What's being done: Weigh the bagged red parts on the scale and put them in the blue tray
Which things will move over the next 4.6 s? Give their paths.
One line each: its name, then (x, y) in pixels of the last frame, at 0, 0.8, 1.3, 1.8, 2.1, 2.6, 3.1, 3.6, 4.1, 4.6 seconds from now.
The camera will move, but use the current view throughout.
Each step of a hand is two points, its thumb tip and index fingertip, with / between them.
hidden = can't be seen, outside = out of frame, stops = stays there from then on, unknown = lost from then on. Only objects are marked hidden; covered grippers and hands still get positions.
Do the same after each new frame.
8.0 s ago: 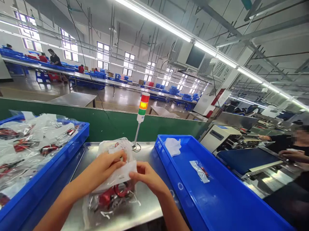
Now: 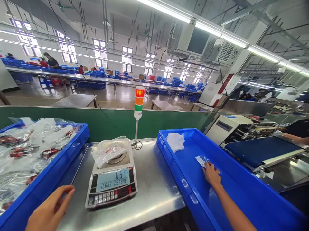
clear bag of red parts: (109, 155) (87, 135) hidden hidden hidden hidden hidden hidden hidden hidden
clear bag of red parts: (205, 164) (132, 137) (115, 149) stops
left hand: (71, 191)/(73, 193) (78, 132)/(79, 131) unknown
right hand: (204, 167)/(203, 164) (139, 139)/(133, 136) (146, 146)/(142, 142) (153, 158)/(150, 152) stops

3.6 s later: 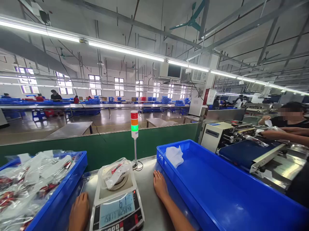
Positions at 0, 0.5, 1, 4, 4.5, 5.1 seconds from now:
clear bag of red parts: (116, 173) (116, 173) (116, 173) (120, 169) (106, 160) hidden
clear bag of red parts: hidden hidden hidden (205, 180) (138, 159) (114, 175)
left hand: (83, 200)/(87, 196) (82, 201)/(87, 194) (82, 200)/(87, 195) (120, 172)/(120, 173) (96, 158)/(95, 159) (66, 194)/(64, 193)
right hand: (156, 178)/(152, 172) (155, 178)/(152, 171) (155, 178)/(152, 171) (206, 181)/(204, 180) (143, 164)/(138, 160) (177, 156)/(176, 152)

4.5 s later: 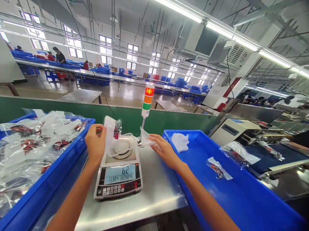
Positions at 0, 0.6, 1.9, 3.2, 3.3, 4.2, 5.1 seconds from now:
clear bag of red parts: (147, 139) (120, 148) (123, 145) hidden hidden hidden hidden
clear bag of red parts: (240, 154) (240, 154) (171, 137) (122, 146) (122, 146) (127, 145) hidden
clear bag of red parts: hidden hidden (212, 164) hidden hidden (184, 142) (120, 150)
left hand: (104, 129)/(103, 129) (75, 155)/(74, 153) (119, 145)/(119, 148) unknown
right hand: (151, 144)/(146, 139) (184, 143)/(183, 139) (176, 140)/(172, 138) unknown

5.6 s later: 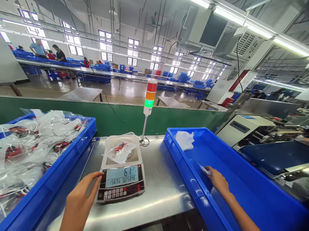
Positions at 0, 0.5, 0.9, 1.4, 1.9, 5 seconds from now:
clear bag of red parts: (121, 151) (120, 137) (12, 130) hidden hidden hidden
clear bag of red parts: (205, 171) (171, 141) (122, 148) (124, 144) stops
left hand: (100, 178)/(102, 174) (110, 135)/(113, 134) unknown
right hand: (206, 172)/(203, 169) (171, 145)/(168, 141) (129, 148)/(124, 140) (159, 153)/(158, 148) (161, 156)/(159, 151) (239, 230)/(220, 221)

